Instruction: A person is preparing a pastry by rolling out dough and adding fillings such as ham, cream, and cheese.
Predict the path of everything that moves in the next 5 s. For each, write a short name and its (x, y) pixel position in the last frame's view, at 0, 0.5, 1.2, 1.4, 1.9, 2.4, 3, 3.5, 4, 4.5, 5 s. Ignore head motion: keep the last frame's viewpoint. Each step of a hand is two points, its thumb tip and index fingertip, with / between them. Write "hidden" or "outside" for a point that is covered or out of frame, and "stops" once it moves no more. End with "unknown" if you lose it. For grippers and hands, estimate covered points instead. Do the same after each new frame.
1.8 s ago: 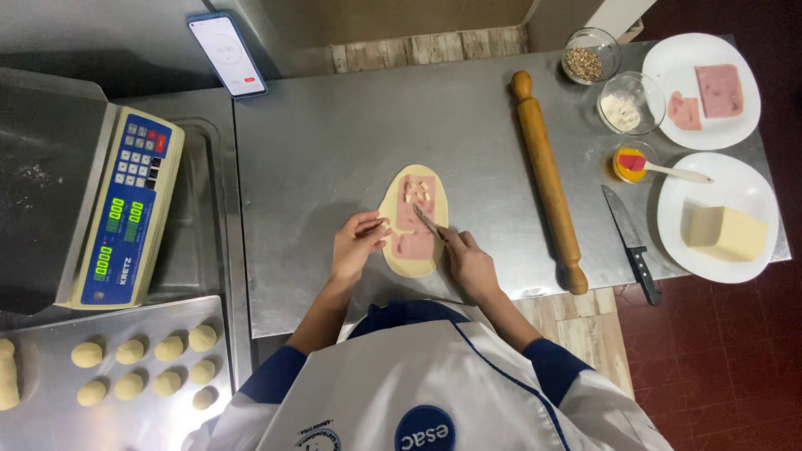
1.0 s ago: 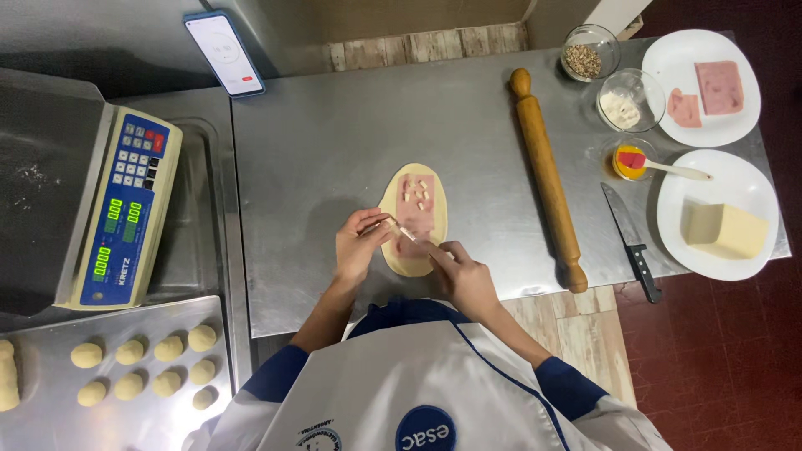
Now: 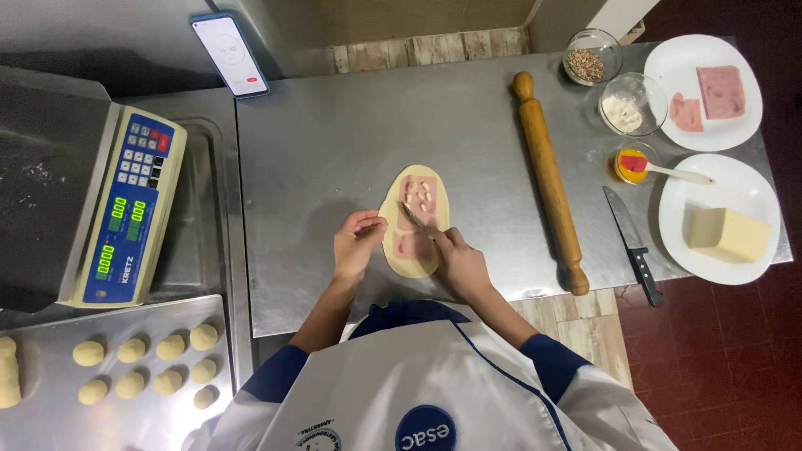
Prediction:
small paring knife: (422, 225) (419, 232) (457, 248) (468, 263) (620, 293) (750, 264) (750, 247) (750, 247) (723, 245) (708, 247) (697, 248)
left hand: (385, 226)/(374, 212) (385, 225)/(375, 211) (411, 203)/(416, 192) (397, 207)/(400, 196) (450, 240)/(458, 229) (648, 240)/(646, 238) (749, 211)/(727, 214) (789, 210)/(760, 215) (760, 209)/(741, 215) (765, 208)/(742, 217) (749, 204)/(732, 213)
right hand: (436, 249)/(430, 234) (439, 249)/(426, 233) (470, 276)/(465, 256) (474, 292)/(475, 268) (609, 324)/(621, 318) (741, 289)/(742, 297) (745, 269)/(737, 276) (743, 266)/(738, 276) (713, 269)/(712, 277) (699, 277)/(696, 276) (688, 276)/(688, 275)

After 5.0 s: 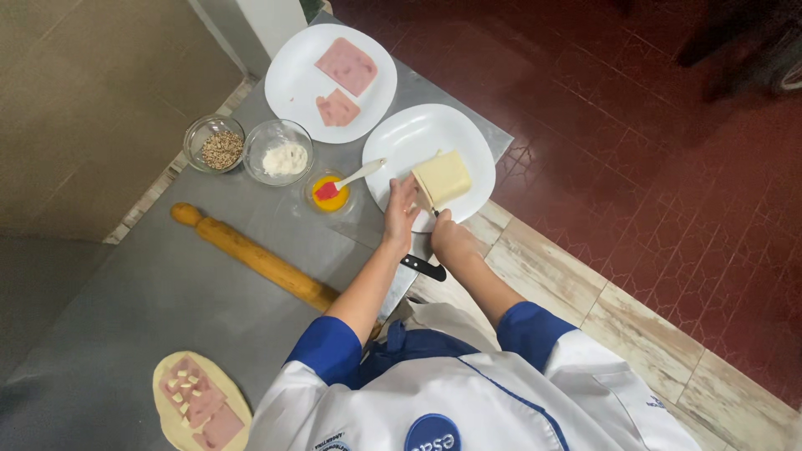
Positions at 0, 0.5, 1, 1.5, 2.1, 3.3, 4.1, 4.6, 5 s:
small paring knife: (430, 203) (425, 207) (425, 201) (411, 228) (316, 293) outside outside (210, 420) (204, 419)
cheese slice: (420, 197) (414, 192) (404, 200) (366, 219) (280, 301) outside outside outside outside
left hand: (390, 178)/(408, 173) (424, 185)/(418, 181) (406, 195)/(396, 186) (360, 211)/(350, 202) (269, 290)/(270, 281) outside outside outside outside
right hand: (443, 230)/(445, 227) (436, 235)/(440, 231) (433, 228)/(439, 227) (425, 250)/(425, 239) (339, 315)/(348, 309) outside outside (221, 419)/(216, 414) (227, 417)/(219, 410)

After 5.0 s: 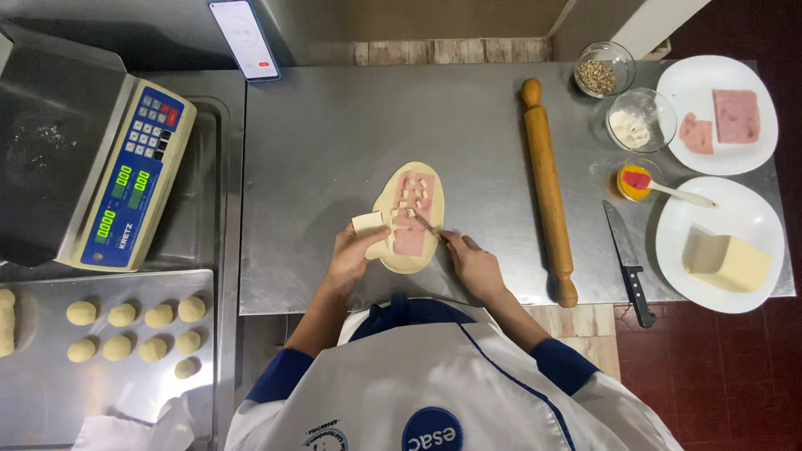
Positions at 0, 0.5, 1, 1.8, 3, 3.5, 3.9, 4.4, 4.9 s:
right hand: (450, 245)/(442, 235) (452, 251)/(443, 247) (451, 255)/(441, 246) (459, 245)/(458, 231) (439, 265)/(433, 249) (449, 256)/(447, 244) (456, 253)/(450, 240) (456, 242)/(449, 237) (448, 243)/(441, 240)

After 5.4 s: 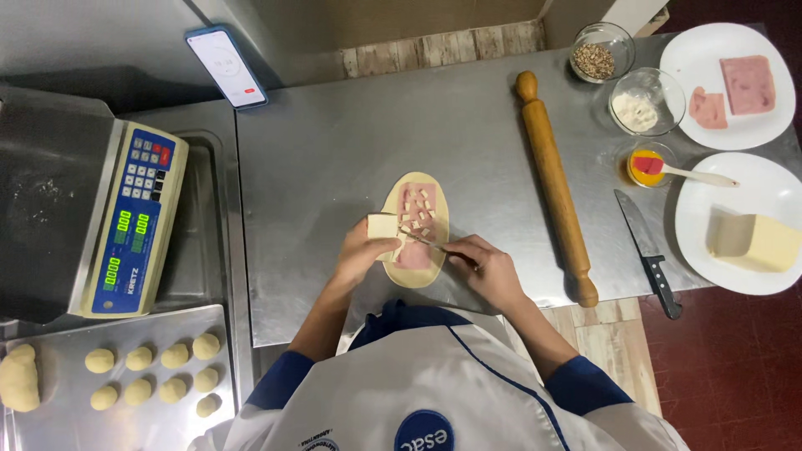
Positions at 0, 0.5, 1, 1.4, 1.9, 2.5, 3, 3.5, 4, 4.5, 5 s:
small paring knife: (430, 243) (448, 242) (465, 249) (436, 250) (429, 249) (439, 203) (441, 212) (429, 243) (426, 232) (422, 211) (426, 210)
cheese slice: (383, 233) (376, 234) (374, 235) (377, 234) (378, 236) (367, 234) stops
left hand: (402, 241)/(390, 224) (395, 237)/(384, 224) (396, 242)/(380, 227) (399, 243)/(384, 227) (400, 245)/(387, 231) (392, 242)/(376, 229) stops
right hand: (450, 259)/(441, 249) (467, 255)/(458, 246) (473, 263)/(469, 251) (453, 266)/(445, 260) (447, 262)/(438, 253) (452, 216)/(445, 208) (453, 225)/(446, 212) (449, 256)/(436, 250) (446, 247)/(437, 236) (435, 224)/(431, 215) (444, 227)/(441, 213)

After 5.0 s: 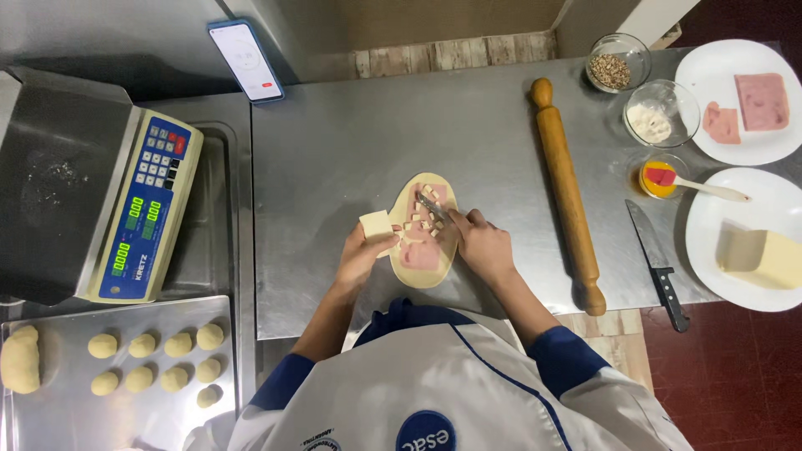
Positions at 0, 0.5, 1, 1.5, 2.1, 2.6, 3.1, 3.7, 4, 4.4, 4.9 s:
small paring knife: (437, 210) (438, 213) (446, 219) (428, 240) (430, 246) (450, 233) (462, 226) (450, 224) (434, 247) (437, 250) (441, 246)
right hand: (455, 229)/(452, 215) (456, 231)/(448, 214) (465, 235)/(458, 224) (453, 257)/(445, 251) (454, 261)/(444, 254) (464, 251)/(460, 237) (470, 240)/(464, 229) (470, 241)/(464, 230) (462, 259)/(449, 255) (466, 263)/(447, 257) (457, 266)/(451, 253)

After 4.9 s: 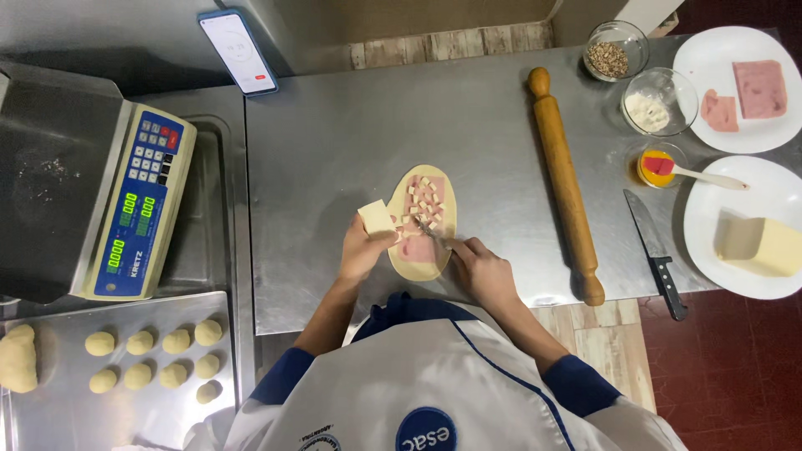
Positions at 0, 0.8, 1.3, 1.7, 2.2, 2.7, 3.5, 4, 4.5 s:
small paring knife: (439, 238) (423, 246) (421, 246) (438, 241) (441, 246) (426, 233) (407, 226) (409, 230) (415, 232)
left hand: (398, 236)/(380, 216) (378, 225)/(369, 211) (384, 223)/(374, 207) (384, 226)/(374, 212) (385, 225)/(375, 212) (373, 211)/(381, 207) (377, 210)/(387, 202) (398, 220)/(392, 209) (397, 215)/(393, 207)
right hand: (455, 258)/(449, 245) (444, 270)/(432, 254) (441, 272)/(429, 256) (461, 263)/(452, 249) (459, 267)/(453, 253) (442, 261)/(433, 241) (432, 265)/(416, 247) (431, 265)/(418, 247) (440, 253)/(428, 237)

